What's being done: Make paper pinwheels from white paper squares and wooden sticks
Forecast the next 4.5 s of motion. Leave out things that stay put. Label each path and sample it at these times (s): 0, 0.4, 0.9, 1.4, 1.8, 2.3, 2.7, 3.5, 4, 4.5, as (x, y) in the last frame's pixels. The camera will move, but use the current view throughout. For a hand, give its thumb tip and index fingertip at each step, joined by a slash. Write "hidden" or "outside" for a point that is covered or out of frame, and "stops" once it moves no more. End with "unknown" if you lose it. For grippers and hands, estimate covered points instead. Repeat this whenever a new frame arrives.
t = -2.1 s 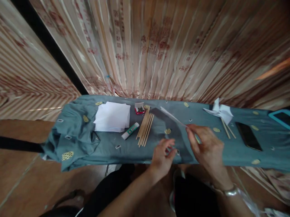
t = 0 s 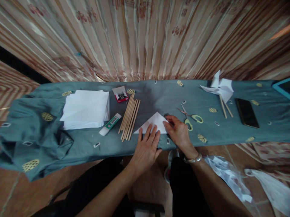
white paper square: (155, 124) (155, 124) (156, 124) (158, 125) (158, 125) (157, 126) (157, 126) (156, 128) (161, 128) (161, 132)
left hand: (161, 150)/(160, 132) (162, 150)/(159, 133) (162, 149)/(159, 132) (157, 150)/(155, 134) (156, 149)/(155, 134) (146, 153)/(147, 138) (147, 149)/(147, 137) (162, 136)/(139, 118) (155, 137)/(141, 116) (153, 142)/(143, 117)
right hand: (165, 122)/(164, 118) (165, 122)/(165, 117) (161, 130)/(166, 117) (184, 132)/(187, 122) (166, 132)/(171, 119) (181, 131)/(184, 120) (171, 132)/(173, 123) (167, 146)/(163, 141) (179, 142)/(169, 132) (177, 142)/(169, 136)

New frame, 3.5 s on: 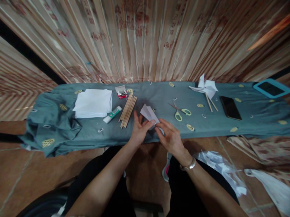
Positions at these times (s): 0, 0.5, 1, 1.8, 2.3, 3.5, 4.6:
white paper square: (149, 115) (154, 117) (153, 119) (154, 126) (153, 124) (149, 122) (151, 122)
left hand: (154, 120)/(136, 110) (149, 124)/(138, 108) (147, 128)/(139, 108) (145, 133)/(151, 133) (144, 129)/(143, 134) (153, 135)/(158, 126) (148, 130)/(152, 122)
right hand: (157, 128)/(154, 125) (168, 128)/(161, 120) (167, 127)/(160, 123) (167, 132)/(161, 129) (164, 125)/(166, 130) (162, 123)/(166, 127) (161, 121)/(165, 126)

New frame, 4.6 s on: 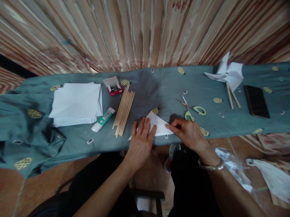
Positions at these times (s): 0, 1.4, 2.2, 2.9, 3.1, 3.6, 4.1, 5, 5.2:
white paper square: (154, 126) (154, 126) (153, 125) (150, 126) (149, 125) (151, 127) (153, 128) (159, 112) (158, 118)
left hand: (150, 137)/(156, 127) (151, 137)/(155, 127) (151, 136)/(156, 126) (157, 148)/(156, 132) (152, 148)/(155, 133) (141, 151)/(147, 137) (133, 157)/(134, 141) (133, 145)/(128, 127) (129, 116)/(140, 114)
right hand: (167, 125)/(172, 131) (166, 124)/(169, 124) (160, 127)/(151, 118) (158, 129)/(151, 118) (157, 129)/(151, 118) (156, 132)/(155, 119) (181, 130)/(177, 118) (180, 120)/(177, 118) (187, 121)/(185, 118)

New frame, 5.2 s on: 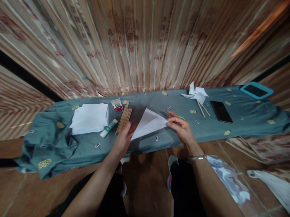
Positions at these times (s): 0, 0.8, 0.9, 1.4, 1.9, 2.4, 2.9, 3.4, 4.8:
white paper square: (149, 123) (150, 123) (147, 121) (141, 113) (137, 112) (137, 112) (146, 114) (138, 109) (139, 111)
green-handled scissors: (178, 117) (173, 120) (173, 120) (173, 120) (170, 118) (159, 119) (164, 118) (161, 124) (156, 132)
left hand: (129, 121)/(136, 122) (145, 126)/(142, 124) (141, 123)/(139, 121) (133, 119)/(132, 114) (128, 116)/(125, 111) (128, 117)/(126, 111) (136, 117)/(135, 112) (128, 114)/(126, 109) (128, 116)/(127, 110)
right hand: (167, 123)/(166, 122) (177, 121)/(178, 116) (176, 122)/(178, 117) (173, 123)/(175, 119) (172, 121)/(172, 119) (158, 122)/(158, 121) (153, 123)/(158, 118) (155, 129)/(153, 124) (153, 142)/(150, 135)

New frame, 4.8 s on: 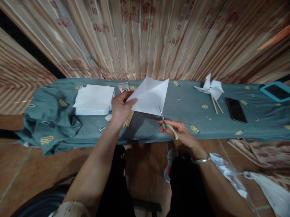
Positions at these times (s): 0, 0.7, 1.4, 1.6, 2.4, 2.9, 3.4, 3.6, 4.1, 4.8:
white paper square: (150, 96) (150, 96) (151, 96) (151, 97) (150, 97) (152, 100) (153, 100) (153, 101) (155, 101) (155, 102)
left hand: (138, 100)/(136, 94) (138, 100)/(137, 94) (139, 101)/(137, 95) (139, 101)/(137, 95) (138, 101)/(137, 95) (140, 102)/(138, 97) (141, 103)/(139, 98) (142, 104)/(140, 99) (143, 105)/(142, 99) (144, 107)/(143, 101)
right hand: (164, 131)/(159, 124) (164, 131)/(159, 124) (164, 132)/(158, 126) (163, 132)/(158, 126) (162, 135)/(158, 128) (162, 135)/(158, 127) (162, 136)/(158, 127) (162, 136)/(158, 127) (162, 135)/(161, 130) (162, 135)/(164, 130)

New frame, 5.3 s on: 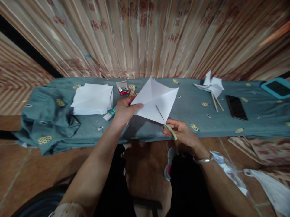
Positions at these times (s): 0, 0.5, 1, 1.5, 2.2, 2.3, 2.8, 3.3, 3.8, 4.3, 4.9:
white paper square: (155, 99) (154, 97) (157, 100) (156, 100) (156, 100) (156, 100) (144, 97) (155, 119) (165, 99) (153, 102) (122, 91)
green-handled scissors: (166, 123) (167, 123) (167, 124) (167, 123) (167, 123) (167, 123) (177, 123) (176, 113) (184, 102) (172, 106) (152, 132)
left hand: (144, 106)/(142, 100) (144, 105)/(142, 100) (146, 107)/(144, 102) (146, 107)/(144, 102) (145, 107)/(144, 102) (146, 107)/(144, 102) (135, 102)/(133, 97) (146, 115)/(148, 110) (163, 119)/(149, 97) (154, 114)/(150, 111) (131, 106)/(126, 101)
right hand: (161, 134)/(164, 131) (164, 131)/(160, 127) (163, 133)/(162, 130) (162, 132)/(160, 128) (162, 132)/(161, 128) (161, 133)/(161, 128) (176, 130)/(173, 126) (170, 117)/(171, 106) (176, 104)/(178, 100) (162, 109)/(163, 107) (145, 139)/(144, 131)

